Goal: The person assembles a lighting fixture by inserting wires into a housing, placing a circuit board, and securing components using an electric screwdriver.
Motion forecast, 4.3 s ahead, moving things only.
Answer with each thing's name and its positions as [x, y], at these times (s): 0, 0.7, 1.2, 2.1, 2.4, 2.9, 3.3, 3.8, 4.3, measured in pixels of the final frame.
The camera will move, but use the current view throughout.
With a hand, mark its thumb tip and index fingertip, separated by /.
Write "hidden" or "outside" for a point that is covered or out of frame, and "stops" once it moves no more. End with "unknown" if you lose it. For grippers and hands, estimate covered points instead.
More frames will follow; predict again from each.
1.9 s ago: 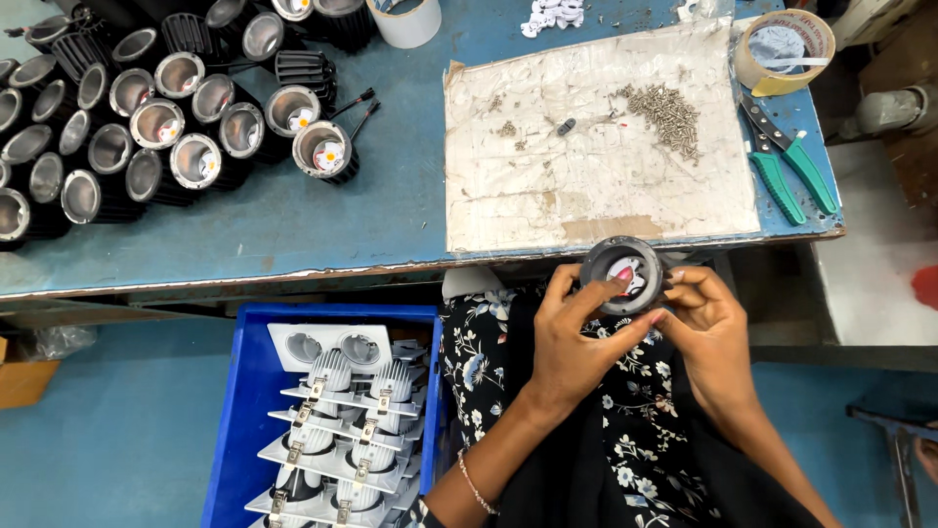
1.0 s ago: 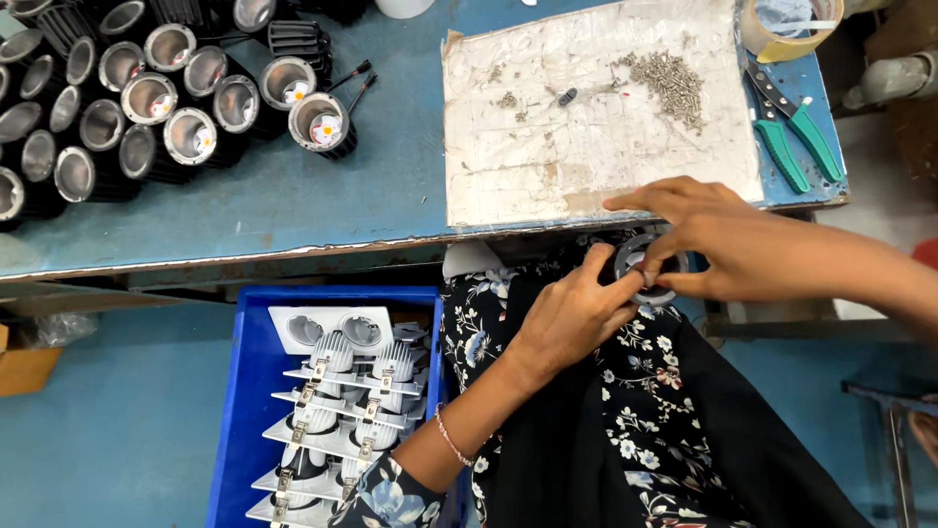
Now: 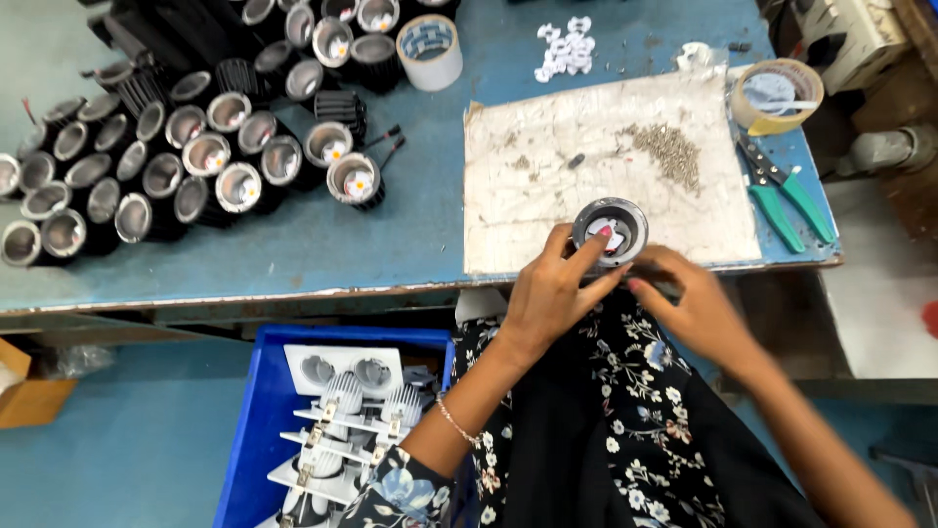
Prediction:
black round LED light housing with wire: [610, 233] [662, 247] [634, 238] [628, 252] stops
left hand: [622, 275]/[606, 236] [662, 292]/[658, 241] [635, 279]/[628, 239] [608, 289]/[620, 248] [610, 285]/[621, 246] [606, 284]/[619, 247] [609, 283]/[619, 247] [611, 279]/[622, 246] [616, 282]/[622, 237]
right hand: [638, 287]/[632, 265] [660, 273]/[663, 249] [681, 245]/[683, 229] [637, 289]/[639, 222] stops

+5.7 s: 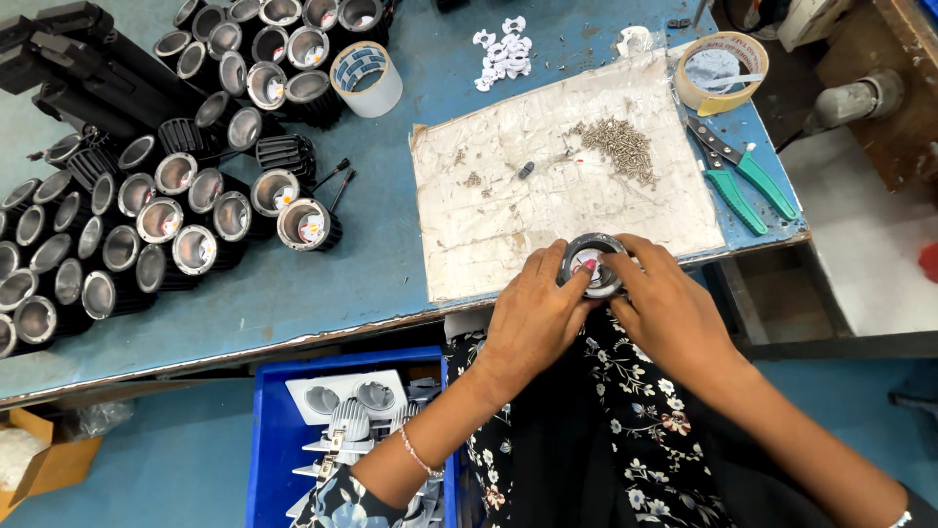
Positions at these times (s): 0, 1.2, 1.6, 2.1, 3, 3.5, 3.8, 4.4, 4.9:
right hand: [615, 306]/[607, 254] [630, 298]/[611, 264] [626, 298]/[602, 254] [657, 283]/[639, 267] [613, 299]/[608, 292] [603, 314]/[598, 261] [612, 304]/[597, 263] [672, 212]/[648, 197] [494, 157]/[490, 151]

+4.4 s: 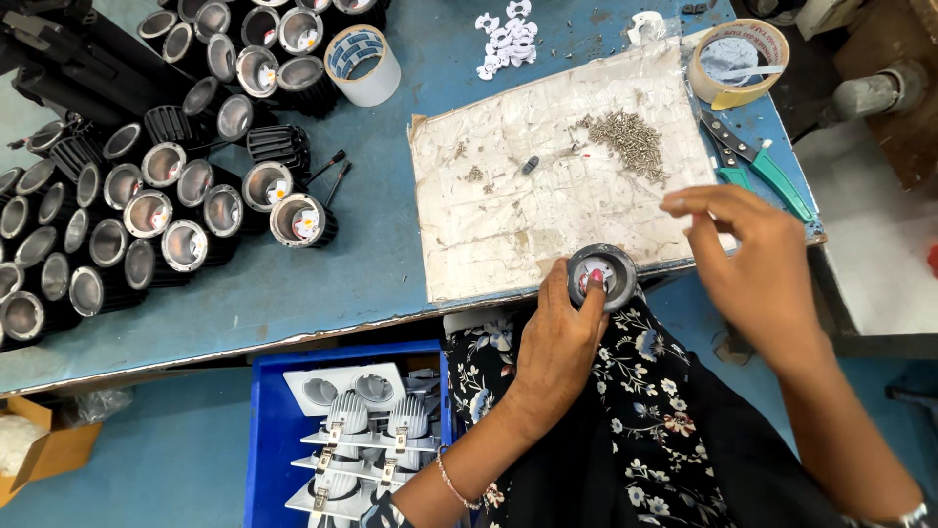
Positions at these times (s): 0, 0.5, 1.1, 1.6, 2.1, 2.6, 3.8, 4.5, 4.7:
green electric screwdriver: hidden hidden outside outside outside outside outside [784, 174] [711, 232]
left hand: [600, 314]/[590, 279] [613, 320]/[601, 280] [618, 320]/[602, 282] [612, 320]/[600, 278] [613, 318]/[599, 279] stops
right hand: [690, 216]/[666, 200] [501, 152]/[496, 146] [490, 150]/[494, 144] [560, 129]/[553, 123] [657, 55]/[659, 52] outside outside outside/[809, 116] [828, 200]/[748, 163]

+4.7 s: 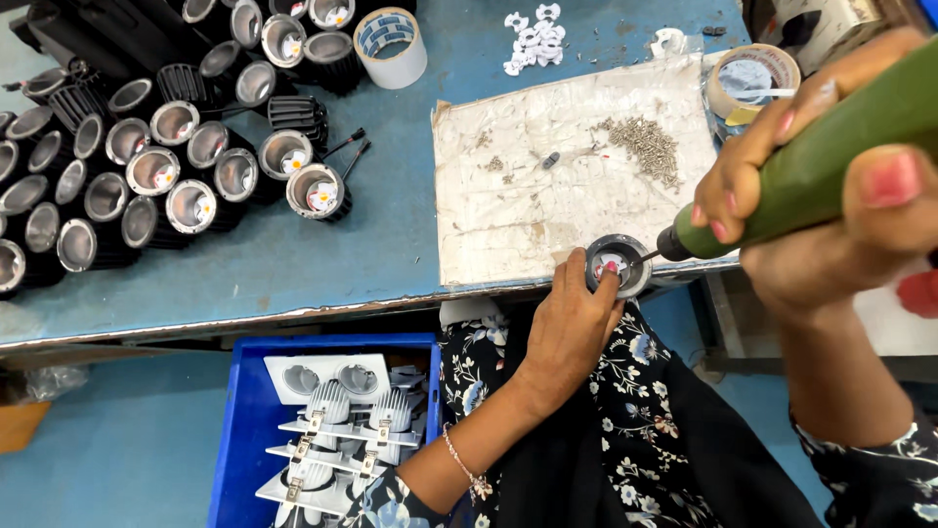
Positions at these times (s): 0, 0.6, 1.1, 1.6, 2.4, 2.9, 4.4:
black round LED light housing with wire: [617, 265] [620, 266] [617, 264] [614, 255] [603, 197] stops
green electric screwdriver: [813, 169] [766, 164] [773, 148] [856, 110] [866, 221] [900, 206] outside
left hand: [619, 304]/[608, 270] [619, 304]/[609, 272] [621, 305]/[609, 275] [623, 293]/[608, 261] [476, 177]/[479, 166] [481, 165]/[473, 164] [658, 302]/[659, 263]
right hand: [896, 164]/[799, 146] [854, 164]/[770, 151] [780, 156]/[742, 136] outside/[888, 94] [905, 157]/[917, 172] [937, 116]/outside outside

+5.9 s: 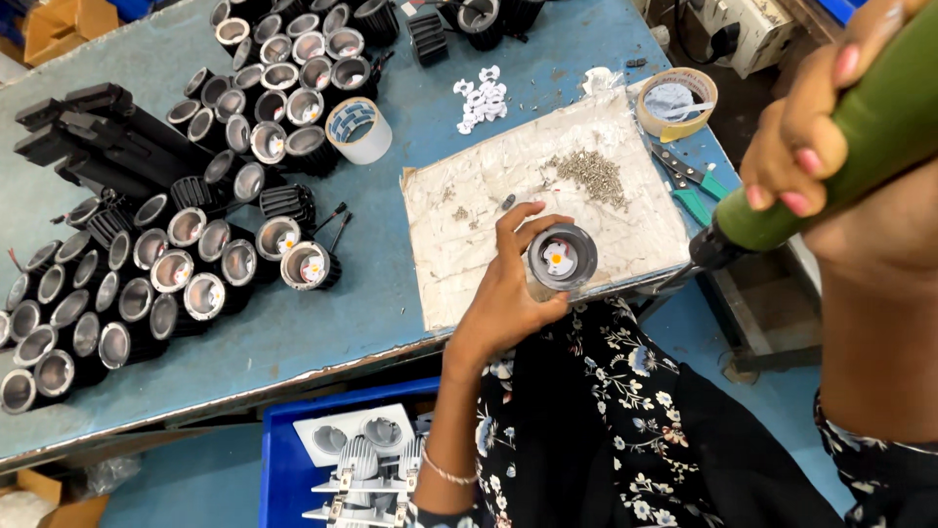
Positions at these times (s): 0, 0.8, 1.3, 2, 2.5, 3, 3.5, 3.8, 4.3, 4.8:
black round LED light housing with wire: [561, 258] [545, 272] [548, 275] stops
green electric screwdriver: [835, 154] [737, 136] [638, 136] [579, 120] [563, 128] [548, 130] [545, 121] [561, 116] [576, 105] [584, 118]
left hand: [563, 298]/[534, 212] [560, 307]/[540, 268] [556, 309]/[538, 273] [559, 309]/[547, 279] [562, 310]/[547, 281] [562, 307]/[546, 275] [562, 306]/[548, 273] [561, 309]/[546, 275] [561, 307]/[545, 279] [586, 294]/[525, 238]
right hand: outside/[844, 122] [825, 86]/[718, 112] [699, 112]/[624, 115] [526, 134]/[536, 142] [505, 170]/[520, 185] [502, 164]/[519, 190] [505, 154]/[519, 177] [516, 145]/[530, 176] [552, 105]/[543, 124] [549, 147]/[538, 150]

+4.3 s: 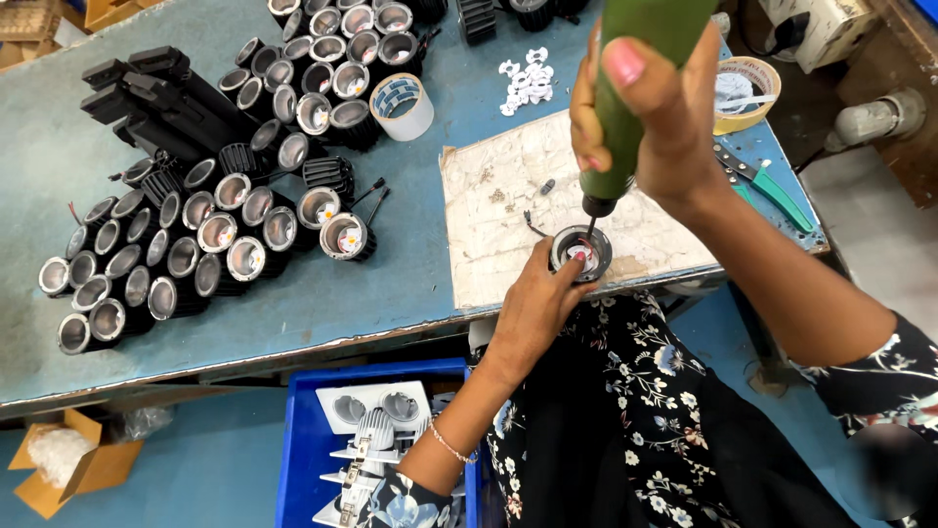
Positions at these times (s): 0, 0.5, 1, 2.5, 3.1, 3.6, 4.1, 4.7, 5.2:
black round LED light housing with wire: [580, 254] [584, 255] [586, 263] [589, 265] [624, 289] [656, 328] [664, 353] [662, 356] [639, 360]
green electric screwdriver: [633, 73] [641, 86] [643, 103] [603, 124] [814, 8] stops
left hand: [592, 288]/[578, 258] [619, 276]/[561, 216] [613, 279]/[576, 225] [618, 283]/[585, 244] [659, 312]/[622, 252] [711, 362]/[648, 289] [707, 385]/[652, 320] [701, 394]/[651, 326] [633, 351]/[631, 327]
right hand: [615, 65]/[599, 89] [608, 108]/[592, 116] [589, 153]/[579, 145] [619, 210]/[554, 200] [722, 188]/[697, 196] [651, 267]/[634, 271] [654, 288]/[637, 294] [649, 292]/[639, 298] [645, 290]/[628, 301]

